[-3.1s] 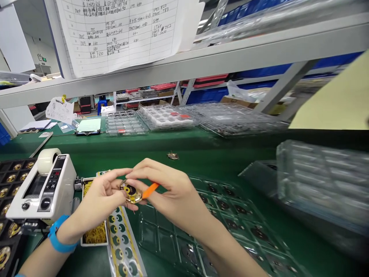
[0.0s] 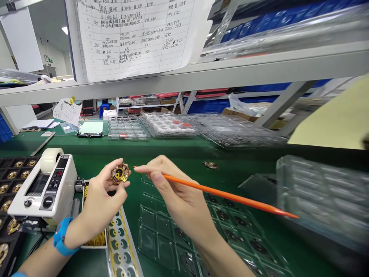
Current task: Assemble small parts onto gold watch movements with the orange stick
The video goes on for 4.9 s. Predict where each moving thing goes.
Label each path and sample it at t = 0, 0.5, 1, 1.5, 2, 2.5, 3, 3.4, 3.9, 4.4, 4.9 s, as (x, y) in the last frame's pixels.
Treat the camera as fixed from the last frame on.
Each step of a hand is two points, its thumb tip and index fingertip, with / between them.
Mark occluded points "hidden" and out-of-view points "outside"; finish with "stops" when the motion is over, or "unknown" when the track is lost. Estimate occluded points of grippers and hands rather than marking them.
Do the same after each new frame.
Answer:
orange stick: (216, 192) (191, 173) (184, 169) (167, 157) (139, 177) (156, 169) (111, 185) (190, 155) (190, 202) (147, 178) (157, 192)
gold watch movement: (120, 173) (122, 177) (124, 179) (119, 171) (123, 180) (126, 178) (84, 152) (86, 152) (95, 156) (109, 165) (106, 161)
small dark disc part with wire: hidden hidden hidden hidden hidden hidden hidden hidden hidden (137, 177) (125, 169)
left hand: (127, 184)/(124, 160) (130, 188)/(128, 162) (131, 191)/(130, 165) (125, 182)/(122, 158) (127, 189)/(130, 164) (124, 187)/(130, 164) (89, 162)/(86, 139) (91, 161)/(89, 140) (98, 164)/(97, 144) (120, 177)/(122, 170) (120, 172)/(122, 173)
right hand: (149, 169)/(133, 173) (142, 168)/(137, 173) (140, 169)/(137, 175) (146, 166)/(135, 170) (135, 175)/(129, 178) (131, 183)/(140, 190) (102, 186)/(107, 199) (173, 163)/(164, 162) (188, 203)/(191, 208) (146, 174)/(143, 183) (121, 171)/(117, 178)

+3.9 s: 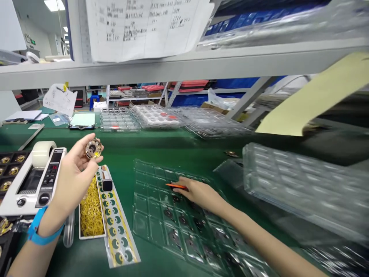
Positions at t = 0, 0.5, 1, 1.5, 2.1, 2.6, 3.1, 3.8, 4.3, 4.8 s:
orange stick: (177, 186) (147, 167) (164, 182) (178, 168) (165, 167) (156, 175) (150, 166) (157, 195) (156, 195) (152, 191)
gold watch movement: (94, 148) (110, 157) (108, 153) (120, 161) (124, 164) (121, 163) (122, 163) (122, 174) (121, 174) (121, 172)
small dark disc part with wire: hidden (137, 167) (130, 160) (130, 161) (125, 166) (122, 163) hidden hidden hidden hidden
left hand: (98, 156)/(96, 135) (123, 169)/(124, 162) (124, 164)/(127, 165) (122, 167)/(127, 141) (128, 176)/(134, 151) (126, 166)/(129, 155) (122, 165)/(126, 163) (125, 172)/(120, 170) (124, 172)/(127, 165) (123, 170)/(121, 167)
right hand: (175, 187)/(177, 191) (146, 164)/(142, 173) (125, 163)/(121, 171) (138, 159)/(134, 167) (133, 161)/(131, 171) (128, 162)/(129, 170) (128, 160)/(129, 168) (131, 166)/(128, 168) (130, 170)/(126, 172) (128, 167)/(126, 170)

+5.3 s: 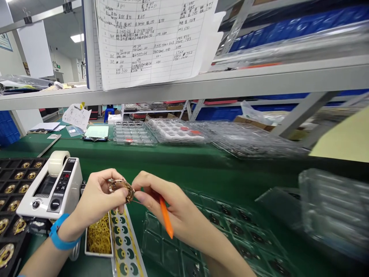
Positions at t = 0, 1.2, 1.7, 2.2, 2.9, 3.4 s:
orange stick: (165, 214) hidden hidden (177, 173) (168, 185) (170, 186)
gold watch movement: (122, 190) hidden hidden (144, 168) (138, 191) (137, 192)
piece of clear tape: hidden hidden (39, 237) (61, 205) (127, 198) (141, 204)
left hand: (134, 193)/(123, 191) (139, 222)/(136, 200) (34, 228)/(41, 240) (56, 215)/(56, 232) (134, 195)/(122, 208) (136, 193)/(123, 206)

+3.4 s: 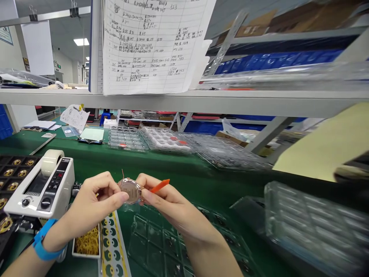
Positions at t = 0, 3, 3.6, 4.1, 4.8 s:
orange stick: (158, 187) hidden (147, 211) (156, 209) (199, 200)
gold watch movement: (129, 191) (184, 181) stops
gold watch movement: hidden (76, 186) (100, 164) (109, 171) (104, 173)
left hand: (127, 192)/(114, 204) (72, 183)/(67, 184) (97, 163)/(99, 150) (111, 169)/(110, 157) (114, 174)/(108, 164)

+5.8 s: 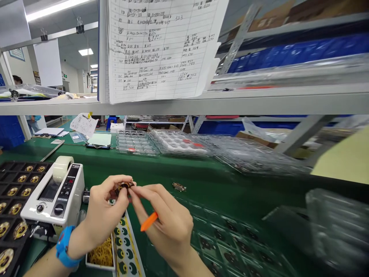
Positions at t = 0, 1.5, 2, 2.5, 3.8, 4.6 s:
orange stick: (151, 220) (133, 225) (230, 234) (242, 241) (213, 212) (162, 219)
gold watch movement: (123, 187) (127, 182) (122, 176) (123, 177) (136, 186) (126, 183)
small dark disc part with wire: hidden hidden hidden hidden (204, 215) (128, 196)
left hand: (126, 188)/(133, 183) (127, 183)/(130, 172) (122, 175)/(122, 164) (123, 176)/(122, 162) (138, 183)/(141, 180) (133, 187)/(128, 200)
right hand: (134, 191)/(130, 192) (120, 202)/(114, 206) (218, 228)/(229, 232) (226, 237)/(222, 241) (210, 213)/(211, 217) (145, 195)/(131, 195)

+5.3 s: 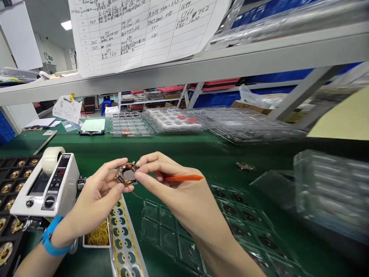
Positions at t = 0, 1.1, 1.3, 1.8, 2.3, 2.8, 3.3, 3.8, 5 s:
orange stick: (182, 178) (155, 193) (149, 188) (145, 203) (155, 207) (155, 206) (155, 206) (176, 185) (160, 185)
gold watch movement: (127, 173) (121, 173) (121, 173) (117, 172) (121, 184) (121, 184) (121, 184) (113, 179) (117, 178)
small dark disc part with wire: (129, 175) (121, 173) (118, 171) hidden hidden hidden hidden hidden hidden
left hand: (126, 182)/(130, 162) (128, 175)/(123, 168) (125, 173)/(120, 167) (116, 173)/(118, 176) (128, 182)/(124, 179) (123, 183)/(127, 174) (124, 185)/(128, 174) (123, 174)/(115, 175) (111, 176)/(124, 171)
right hand: (137, 172)/(136, 180) (128, 172)/(127, 181) (128, 170)/(128, 168) (126, 176)/(124, 177) (130, 177)/(125, 177) (130, 180)/(126, 181) (130, 177)/(126, 181) (145, 165)/(140, 169) (125, 171)/(136, 195)

